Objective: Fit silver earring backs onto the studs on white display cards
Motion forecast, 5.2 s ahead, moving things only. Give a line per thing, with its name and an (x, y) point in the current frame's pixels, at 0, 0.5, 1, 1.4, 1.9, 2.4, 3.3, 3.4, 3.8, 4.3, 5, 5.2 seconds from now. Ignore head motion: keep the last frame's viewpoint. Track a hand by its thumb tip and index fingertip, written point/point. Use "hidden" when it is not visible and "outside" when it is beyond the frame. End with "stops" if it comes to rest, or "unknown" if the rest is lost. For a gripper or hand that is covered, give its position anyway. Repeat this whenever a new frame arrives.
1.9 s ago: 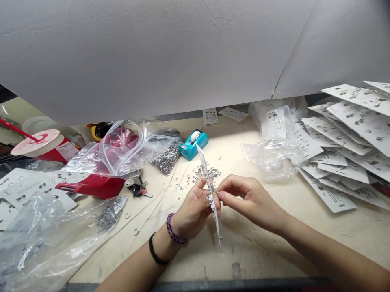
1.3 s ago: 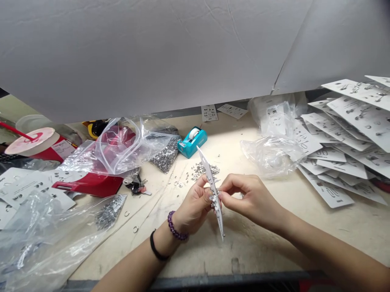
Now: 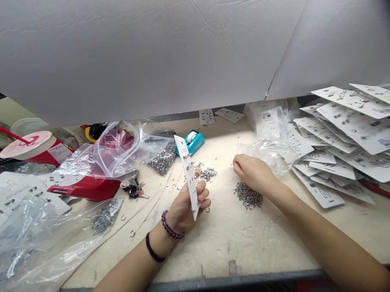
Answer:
white earring display card: (188, 175) (187, 171) (187, 170) (189, 171) (190, 171) (190, 170) (189, 170) (189, 170) (175, 165) (178, 166) (179, 165) (184, 169)
left hand: (202, 186)/(198, 176) (201, 182)/(197, 175) (200, 183)/(196, 174) (201, 183)/(197, 174) (201, 184)/(199, 175) (201, 183)/(198, 174) (201, 183)/(198, 174) (201, 183)/(197, 174) (189, 176)/(187, 169) (189, 177)/(188, 169) (192, 177)/(190, 170) (197, 180)/(195, 172)
right hand: (237, 163)/(236, 169) (244, 179)/(242, 184) (241, 181)/(240, 184) (239, 182)/(241, 188) (235, 172)/(231, 175) (236, 167)/(230, 167) (232, 165)/(225, 165) (227, 162)/(221, 160) (213, 166)/(211, 168) (216, 171)/(214, 174) (222, 174)/(221, 178) (214, 177)/(213, 180)

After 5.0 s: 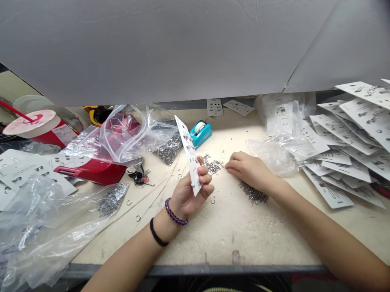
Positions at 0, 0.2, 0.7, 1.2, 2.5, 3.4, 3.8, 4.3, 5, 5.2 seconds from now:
white earring display card: (189, 154) (194, 158) (203, 170) (208, 176) (224, 174) (214, 150) (207, 146) (215, 152) (222, 154) (221, 154)
left hand: (203, 167)/(200, 160) (207, 171)/(204, 162) (216, 179)/(211, 173) (218, 183)/(212, 175) (221, 183)/(222, 178) (205, 163)/(202, 161) (199, 160)/(198, 158) (205, 163)/(201, 161) (201, 173)/(193, 160) (211, 182)/(211, 167)
right hand: (229, 167)/(228, 170) (223, 169)/(221, 172) (219, 178)/(216, 181) (216, 181)/(216, 185) (218, 187)/(221, 191) (228, 170)/(222, 162) (259, 181)/(240, 167) (230, 174)/(234, 171) (223, 175)/(229, 171) (221, 179)/(226, 172)

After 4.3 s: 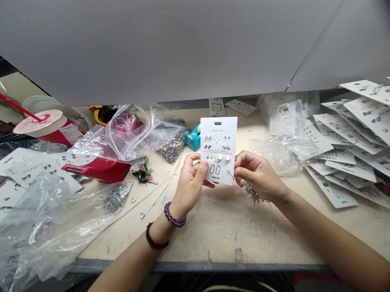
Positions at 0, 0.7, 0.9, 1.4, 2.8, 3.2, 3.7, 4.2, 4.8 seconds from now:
white earring display card: (218, 150) (225, 152) (224, 153) (215, 161) (220, 158) (221, 154) (217, 158) (210, 160) (195, 152)
left hand: (209, 161)/(204, 160) (204, 171)/(197, 157) (214, 180)/(214, 165) (217, 184)/(219, 173) (196, 170)/(187, 166) (210, 169)/(205, 150) (223, 180)/(210, 160) (221, 177)/(217, 164) (200, 167)/(200, 163)
right hand: (233, 172)/(237, 169) (226, 173)/(231, 169) (225, 177)/(229, 171) (221, 186)/(227, 179) (231, 176)/(231, 172) (229, 166)/(227, 166) (224, 173)/(225, 174) (229, 174)/(221, 172) (222, 173)/(222, 175)

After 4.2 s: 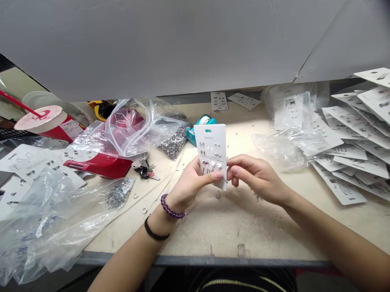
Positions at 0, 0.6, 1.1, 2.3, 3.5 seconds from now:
white earring display card: (212, 156) (197, 148) (205, 164) (208, 163) (211, 165)
left hand: (224, 173)/(220, 160) (202, 163)/(202, 158) (210, 181)/(209, 175) (215, 177)/(218, 173) (216, 180)/(221, 177)
right hand: (232, 170)/(224, 168) (225, 169)/(224, 171) (225, 175)/(225, 177) (221, 177)/(215, 175) (221, 181)/(215, 180)

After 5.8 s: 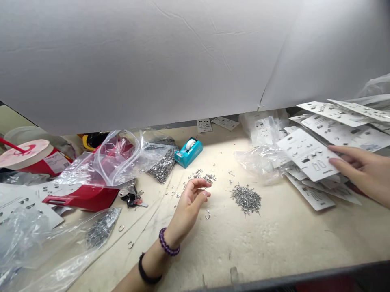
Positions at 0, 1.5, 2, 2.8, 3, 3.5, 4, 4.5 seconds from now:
white earring display card: (308, 154) hidden (191, 191) (206, 196) (206, 199) (208, 200) (214, 203) (220, 203)
right hand: (321, 161)/(328, 150) (262, 161)/(263, 167) (260, 161)/(261, 168) (216, 203)/(213, 207) (217, 204)/(213, 206) (216, 203)/(213, 206) (218, 204)/(217, 208) (220, 209)/(216, 210)

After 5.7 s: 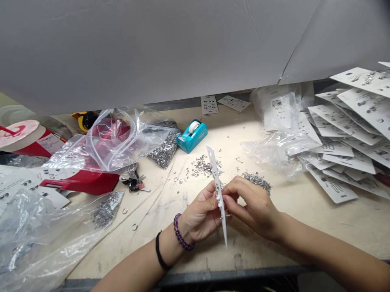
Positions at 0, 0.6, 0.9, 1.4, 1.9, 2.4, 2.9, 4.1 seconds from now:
white earring display card: (218, 194) (230, 175) (228, 190) (224, 215) (212, 227) (209, 224) (211, 227) (220, 226)
left hand: (224, 200)/(223, 186) (215, 179)/(216, 172) (210, 179)/(210, 164) (215, 180)/(221, 187) (223, 193)/(223, 185) (221, 192)/(223, 182) (220, 190)/(222, 184) (225, 195)/(221, 190)
right hand: (226, 197)/(223, 201) (236, 189)/(235, 194) (238, 194)/(239, 200) (237, 188)/(234, 190) (229, 192)/(232, 179) (228, 194)/(231, 181) (228, 196)/(233, 185) (227, 199)/(229, 194)

